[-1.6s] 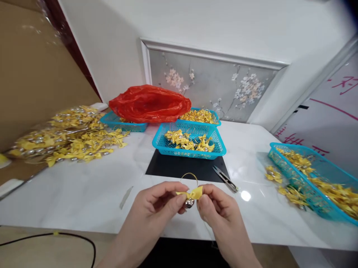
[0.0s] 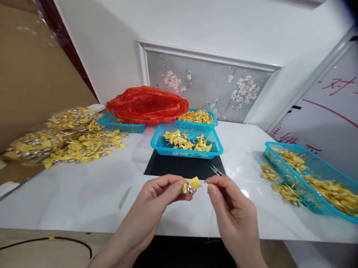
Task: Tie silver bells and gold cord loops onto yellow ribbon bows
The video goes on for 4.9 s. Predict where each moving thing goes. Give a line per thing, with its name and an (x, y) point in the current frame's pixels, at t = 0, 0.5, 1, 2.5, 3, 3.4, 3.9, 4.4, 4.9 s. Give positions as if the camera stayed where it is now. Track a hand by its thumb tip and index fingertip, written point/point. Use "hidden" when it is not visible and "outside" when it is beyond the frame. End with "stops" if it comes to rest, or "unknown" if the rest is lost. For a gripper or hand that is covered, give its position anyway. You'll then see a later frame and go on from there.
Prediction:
yellow ribbon bow with silver bell and gold loop: (191, 186) (191, 190) (187, 193) (180, 190) (182, 196) (187, 203) (190, 207) (192, 210) (194, 210)
left hand: (186, 179)/(193, 187) (187, 183)/(189, 194) (188, 180)/(186, 195) (180, 176)/(177, 188) (187, 183)/(182, 195) (193, 189)/(193, 197) (187, 205)/(190, 209) (186, 206)/(192, 206) (178, 210)/(198, 218)
right hand: (209, 185)/(204, 185) (200, 187)/(195, 191) (197, 191)/(196, 202) (183, 200)/(183, 213) (193, 200)/(192, 211) (193, 199)/(190, 210) (198, 209)/(194, 217) (197, 217)/(196, 218) (203, 213)/(202, 213)

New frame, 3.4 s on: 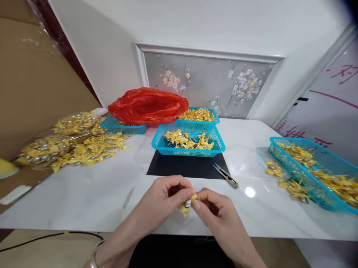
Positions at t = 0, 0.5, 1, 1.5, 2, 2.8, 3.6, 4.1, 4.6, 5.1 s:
yellow ribbon bow with silver bell and gold loop: (188, 203) (191, 207) (192, 210) (194, 210) (196, 210) (196, 209) (195, 205) (190, 209) (194, 204) (189, 202)
left hand: (194, 189)/(194, 197) (188, 205)/(191, 209) (186, 206)/(192, 206) (179, 210)/(198, 219) (193, 215)/(197, 211) (185, 219)/(192, 215) (180, 195)/(183, 195) (186, 204)/(193, 207) (185, 204)/(196, 203) (181, 200)/(184, 203)
right hand: (194, 199)/(192, 210) (199, 209)/(195, 217) (198, 217)/(196, 218) (204, 213)/(203, 213) (206, 212)/(204, 221) (205, 212)/(204, 222) (207, 205)/(205, 218) (208, 207)/(206, 217) (193, 208)/(193, 224) (199, 213)/(202, 212)

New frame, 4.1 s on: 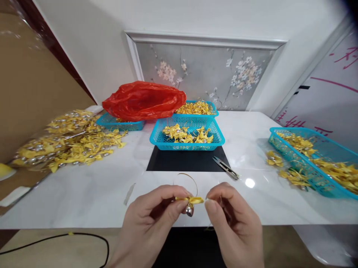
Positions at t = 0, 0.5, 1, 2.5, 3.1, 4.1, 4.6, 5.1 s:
yellow ribbon bow with silver bell and gold loop: (190, 203) (193, 198) (188, 196) (171, 182) (171, 180) (182, 192) (180, 200) (182, 190)
left hand: (185, 198)/(192, 201) (184, 198)/(195, 197) (180, 194)/(183, 197) (166, 187)/(167, 179) (161, 186)/(166, 178) (177, 195)/(173, 189) (183, 209)/(180, 196) (180, 188)/(184, 194)
right hand: (208, 200)/(205, 210) (193, 202)/(193, 218) (198, 207)/(202, 205) (206, 196)/(197, 188) (193, 189)/(182, 192) (201, 194)/(191, 200) (199, 199)/(190, 205) (199, 200)/(190, 207)

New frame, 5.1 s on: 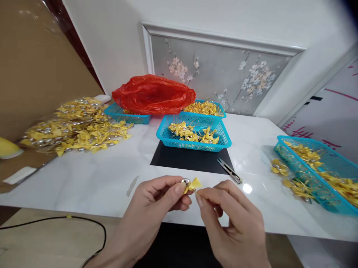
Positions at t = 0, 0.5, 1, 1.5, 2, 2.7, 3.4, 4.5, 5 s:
yellow ribbon bow with silver bell and gold loop: (190, 185) (190, 186) (191, 190) (194, 194) (195, 196) (196, 196) (198, 192) (179, 179) (161, 170)
left hand: (188, 183)/(191, 190) (186, 184)/(189, 181) (188, 186)/(194, 186) (192, 189)/(197, 197) (194, 191)/(198, 203) (193, 195)/(197, 196) (197, 197)/(197, 190) (181, 183)/(182, 182) (158, 173)/(160, 173)
right hand: (207, 197)/(197, 203) (207, 198)/(199, 207) (205, 197)/(197, 204) (202, 201)/(192, 201) (204, 204)/(192, 202) (201, 200)/(196, 204) (206, 196)/(197, 197) (228, 212)/(227, 228) unknown

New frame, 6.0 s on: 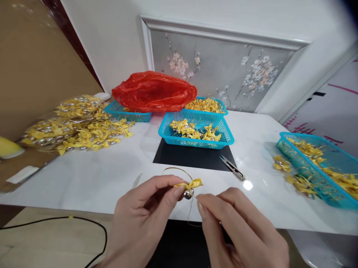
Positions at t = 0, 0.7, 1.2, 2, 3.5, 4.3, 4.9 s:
yellow ribbon bow with silver bell and gold loop: (189, 187) (186, 183) (185, 183) (190, 183) (194, 211) (191, 211) (191, 209)
needle with yellow thread: (195, 198) (189, 194) (188, 193) (191, 193) (198, 193) (275, 164) (311, 166)
left hand: (180, 186)/(186, 184) (180, 184)/(180, 181) (179, 185)/(180, 181) (180, 191)/(189, 192) (190, 202)/(196, 213) (178, 212)/(188, 212) (188, 218)/(189, 210)
right hand: (207, 202)/(201, 208) (199, 196)/(195, 209) (199, 194)/(196, 206) (203, 195)/(191, 205) (200, 181)/(205, 190) (295, 148)/(301, 158) (319, 163)/(321, 169)

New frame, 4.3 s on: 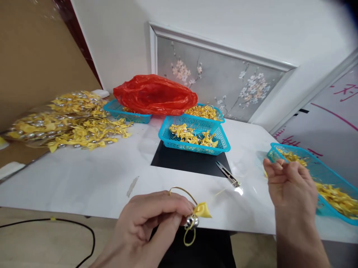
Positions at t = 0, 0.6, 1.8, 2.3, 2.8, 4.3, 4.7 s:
yellow ribbon bow with silver bell and gold loop: (195, 214) (195, 212) (196, 220) (194, 214) (191, 207) (190, 214) (191, 189)
needle with yellow thread: (268, 173) (300, 175) hidden (270, 177) hidden hidden hidden
left hand: (182, 214)/(193, 214) (191, 220)/(193, 212) (198, 235)/(193, 224) (192, 223)/(192, 211) (191, 212)/(192, 207) (187, 211)/(195, 186) (183, 181)/(191, 174)
right hand: (287, 158)/(292, 168) (306, 173)/(308, 179) unknown

